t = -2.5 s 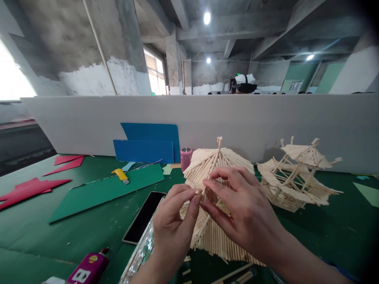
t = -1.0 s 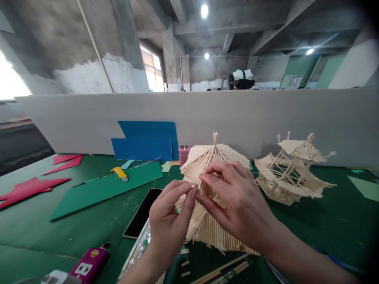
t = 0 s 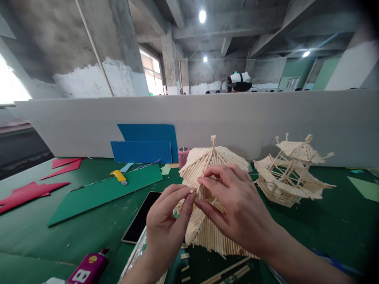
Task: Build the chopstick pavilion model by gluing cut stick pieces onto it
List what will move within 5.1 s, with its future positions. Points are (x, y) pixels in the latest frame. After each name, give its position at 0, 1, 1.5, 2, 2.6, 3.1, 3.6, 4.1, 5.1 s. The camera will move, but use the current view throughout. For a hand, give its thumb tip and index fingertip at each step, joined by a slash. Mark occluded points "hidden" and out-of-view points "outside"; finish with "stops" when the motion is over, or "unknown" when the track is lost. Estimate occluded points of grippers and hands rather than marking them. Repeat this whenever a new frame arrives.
right hand: (201, 200)/(197, 182) (202, 200)/(198, 182) (203, 199)/(197, 182) (202, 199)/(198, 181) (202, 197)/(198, 180) (202, 198)/(198, 182) (201, 198)/(197, 182) (207, 205)/(201, 180) outside

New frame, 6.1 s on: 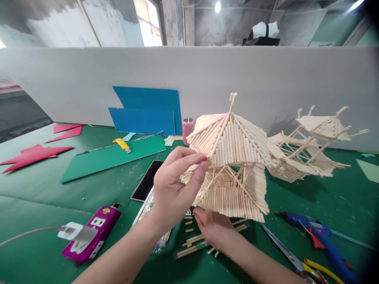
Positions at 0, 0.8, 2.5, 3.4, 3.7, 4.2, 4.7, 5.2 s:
short cut stick piece: hidden hidden (234, 246) (238, 233) (238, 235) (231, 224) (198, 164) (199, 162)
left hand: (205, 167)/(214, 159) (180, 221)/(184, 224) (235, 254)/(235, 258) (239, 235)/(242, 244) (240, 238)/(241, 237) (225, 224)/(233, 219) (199, 170)/(200, 170) (198, 170)/(199, 168)
right hand: (199, 214)/(192, 213) (228, 221)/(219, 215) (240, 255)/(237, 253) (245, 239)/(239, 238) (244, 239)/(238, 238) (250, 224)/(243, 215) (217, 170)/(208, 159) (212, 165)/(204, 159)

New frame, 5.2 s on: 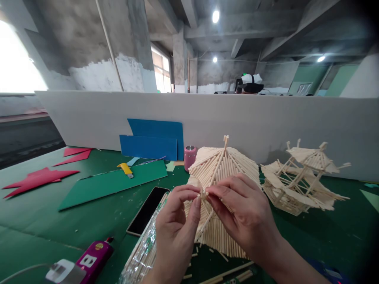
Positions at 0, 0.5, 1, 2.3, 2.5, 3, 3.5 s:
short cut stick piece: (201, 194) (201, 194) (215, 231) (204, 188) stops
left hand: (200, 202)/(201, 200) (201, 202)/(202, 200) (217, 236)/(222, 236) (204, 195)/(207, 193) stops
right hand: (212, 198)/(206, 192) (211, 198)/(205, 187) (224, 239)/(216, 232) (240, 235)/(237, 235) (239, 235)/(237, 236) (239, 236)/(236, 237) (241, 254)/(236, 257)

